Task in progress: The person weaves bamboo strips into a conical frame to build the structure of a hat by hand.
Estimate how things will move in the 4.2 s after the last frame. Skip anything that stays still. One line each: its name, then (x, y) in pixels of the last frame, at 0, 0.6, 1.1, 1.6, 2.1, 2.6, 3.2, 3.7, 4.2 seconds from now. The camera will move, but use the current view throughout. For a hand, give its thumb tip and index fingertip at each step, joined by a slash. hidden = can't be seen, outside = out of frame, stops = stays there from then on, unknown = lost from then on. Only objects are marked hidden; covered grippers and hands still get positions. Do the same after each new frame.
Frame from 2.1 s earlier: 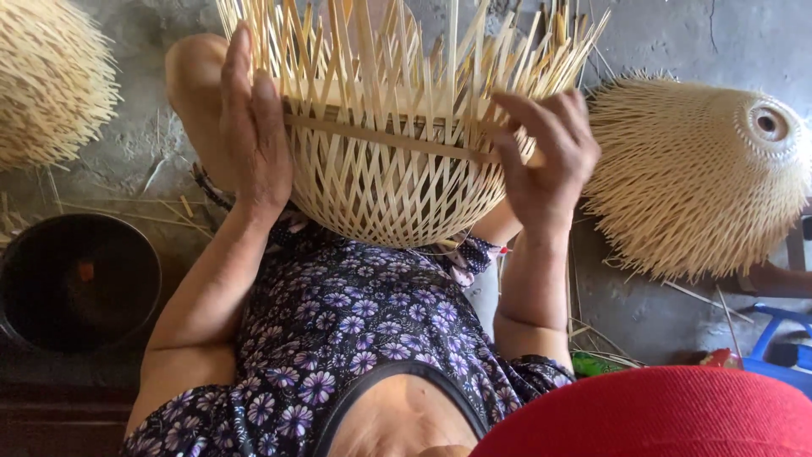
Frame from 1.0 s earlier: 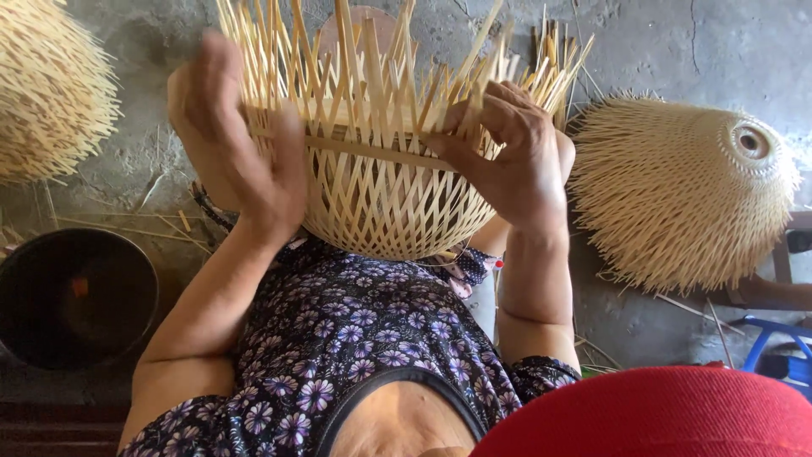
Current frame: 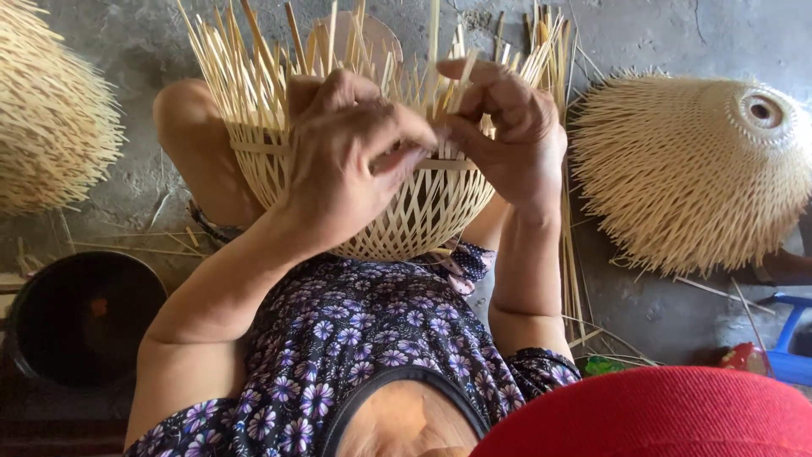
left hand: (437, 138)/(415, 131) (444, 143)/(432, 142) (441, 139)/(431, 108) (451, 137)/(442, 119) (442, 140)/(434, 139) (427, 124)/(417, 106) (435, 130)/(423, 130) (419, 137)/(407, 137) (368, 131)/(354, 119)
right hand: (449, 117)/(453, 108) (450, 119)/(463, 88) (477, 121)/(485, 112) (448, 115)/(447, 88) (433, 101)/(442, 85) (443, 121)/(459, 113) (429, 117)/(435, 72) (413, 117)/(425, 87) (400, 123)/(422, 107)

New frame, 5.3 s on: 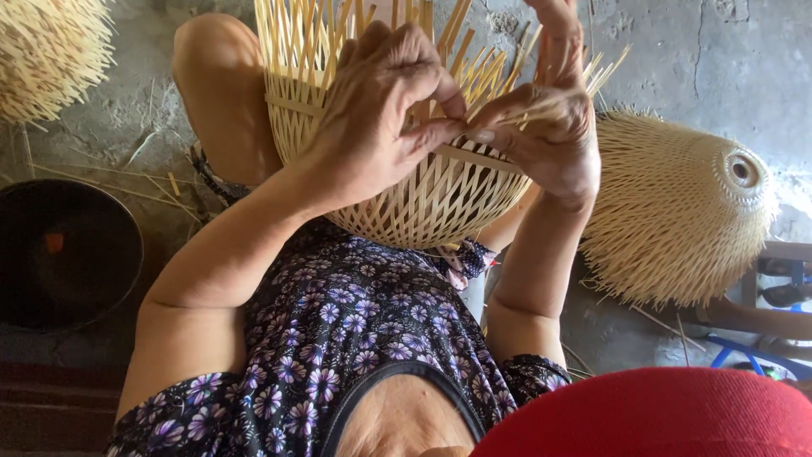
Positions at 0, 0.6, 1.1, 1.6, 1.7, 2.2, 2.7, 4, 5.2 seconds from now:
left hand: (463, 131)/(448, 113) (426, 96)/(420, 66) (389, 127)/(377, 118) (393, 104)/(381, 98) (394, 117)/(382, 110) (435, 97)/(409, 74) (435, 97)/(408, 97) (413, 104)/(392, 97) (411, 110)/(405, 68)
right hand: (468, 139)/(477, 121) (471, 97)/(488, 84) (481, 100)/(487, 93) (425, 96)/(468, 47) (442, 85)/(481, 33) (442, 227)/(467, 155) (444, 231)/(467, 158) (439, 202)/(458, 172) (426, 117)/(455, 66)

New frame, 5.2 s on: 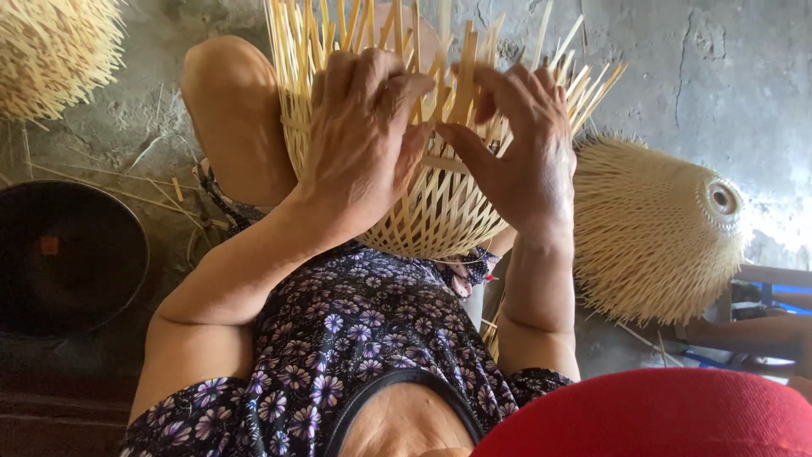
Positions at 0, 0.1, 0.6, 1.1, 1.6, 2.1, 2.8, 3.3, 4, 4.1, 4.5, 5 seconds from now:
left hand: (422, 121)/(419, 80) (423, 122)/(419, 90) (447, 128)/(427, 138) (463, 132)/(455, 112) (459, 128)/(456, 95) (463, 131)/(463, 122) (457, 127)/(453, 115) (452, 130)/(450, 112) (454, 130)/(448, 111) (455, 130)/(451, 112) (452, 130)/(446, 116) (457, 144)/(451, 129)
right hand: (437, 128)/(467, 81) (437, 126)/(462, 93) (461, 117)/(478, 85) (485, 125)/(492, 125) (491, 148)/(498, 145) (511, 97)/(521, 93) (484, 123)/(509, 99) (462, 149)/(479, 126) (471, 150)/(482, 128) (470, 137)/(483, 117) (463, 124)/(473, 104) (461, 133)/(473, 122)

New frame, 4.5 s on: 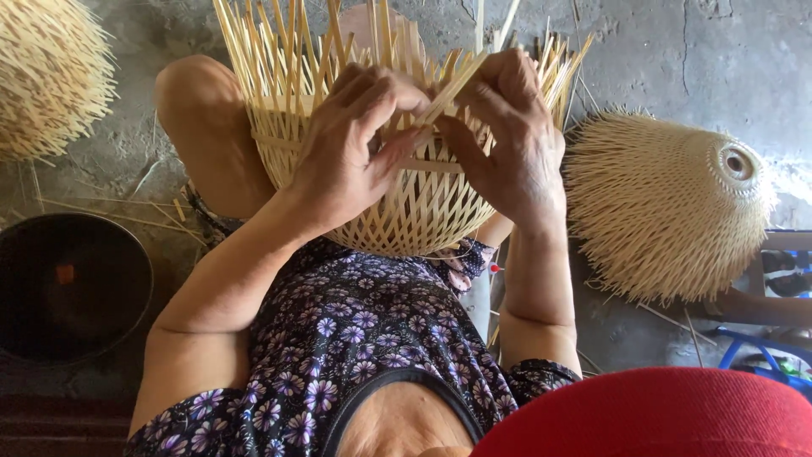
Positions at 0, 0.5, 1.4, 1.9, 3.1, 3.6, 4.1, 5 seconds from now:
left hand: (429, 127)/(418, 113) (435, 140)/(427, 126) (431, 140)/(417, 130) (438, 133)/(428, 110) (401, 160)/(379, 143) (388, 165)/(378, 149) (395, 120)/(369, 128) (399, 124)/(383, 129)
right hand: (440, 120)/(447, 98) (439, 129)/(449, 117) (436, 139)/(442, 122) (433, 128)/(450, 115) (407, 137)/(420, 111) (424, 105)/(443, 92) (419, 107)/(435, 79) (406, 259)/(433, 179)

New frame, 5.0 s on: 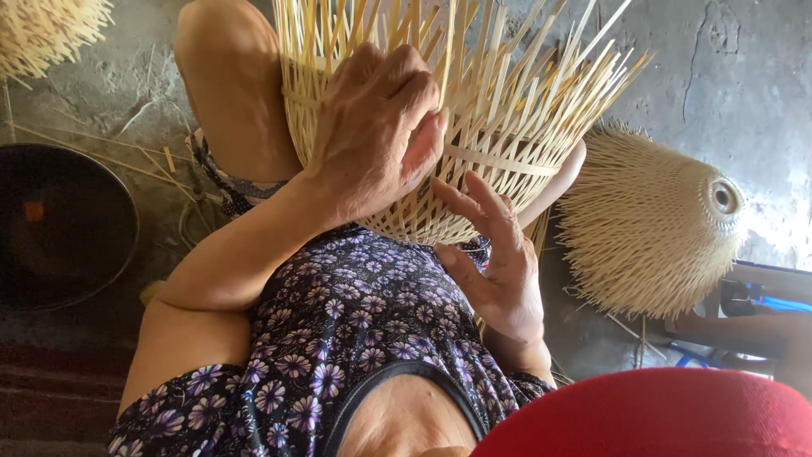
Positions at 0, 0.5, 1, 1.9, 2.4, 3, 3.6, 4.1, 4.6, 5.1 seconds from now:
left hand: (441, 110)/(427, 112) (440, 113)/(432, 108) (433, 111)/(428, 93) (423, 119)/(416, 97) (431, 109)/(412, 93) (436, 131)/(446, 142) (446, 134)/(454, 144) (443, 128)/(437, 140) (421, 137)/(415, 118) (245, 40)/(242, 12)
right hand: (433, 252)/(476, 174) (431, 250)/(471, 181) (430, 253)/(464, 178) (451, 213)/(483, 180) (461, 220)/(494, 175) (449, 227)/(484, 179) (459, 224)/(487, 182) (470, 218)/(491, 189) (508, 140)/(529, 131) (582, 142)/(571, 108)

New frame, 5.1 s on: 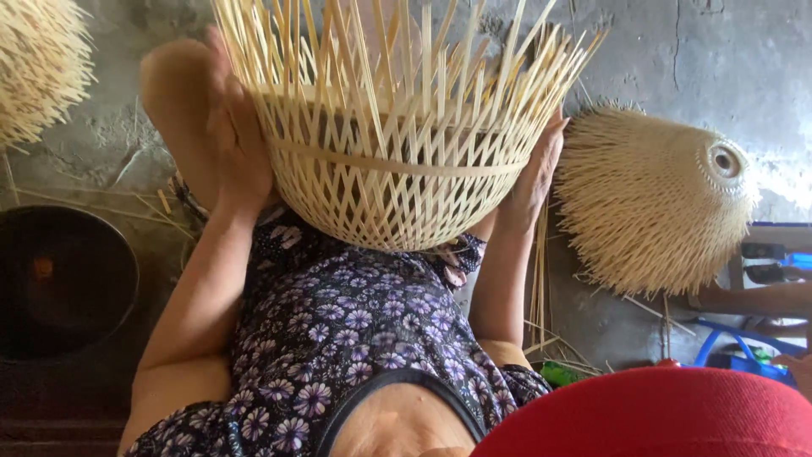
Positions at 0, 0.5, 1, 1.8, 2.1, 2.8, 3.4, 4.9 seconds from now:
partly woven bamboo hat frame with open lattice and band: (400, 140) (414, 161) (407, 152) (404, 152) (406, 151) (405, 149) (405, 145) (405, 139)
left hand: (219, 78)/(214, 52) (271, 125)/(253, 71) (344, 125)/(335, 108) (442, 160)/(424, 136) (411, 148)/(391, 146) (422, 175)/(395, 171) (404, 145)/(386, 136) (459, 188)/(462, 170)
right hand: (566, 129)/(554, 95) (559, 143)/(545, 115) (565, 146)/(574, 134) (451, 159)/(468, 157) (427, 144)/(442, 124) (405, 156)/(427, 128) (410, 153)/(424, 136) (479, 108)/(480, 110)

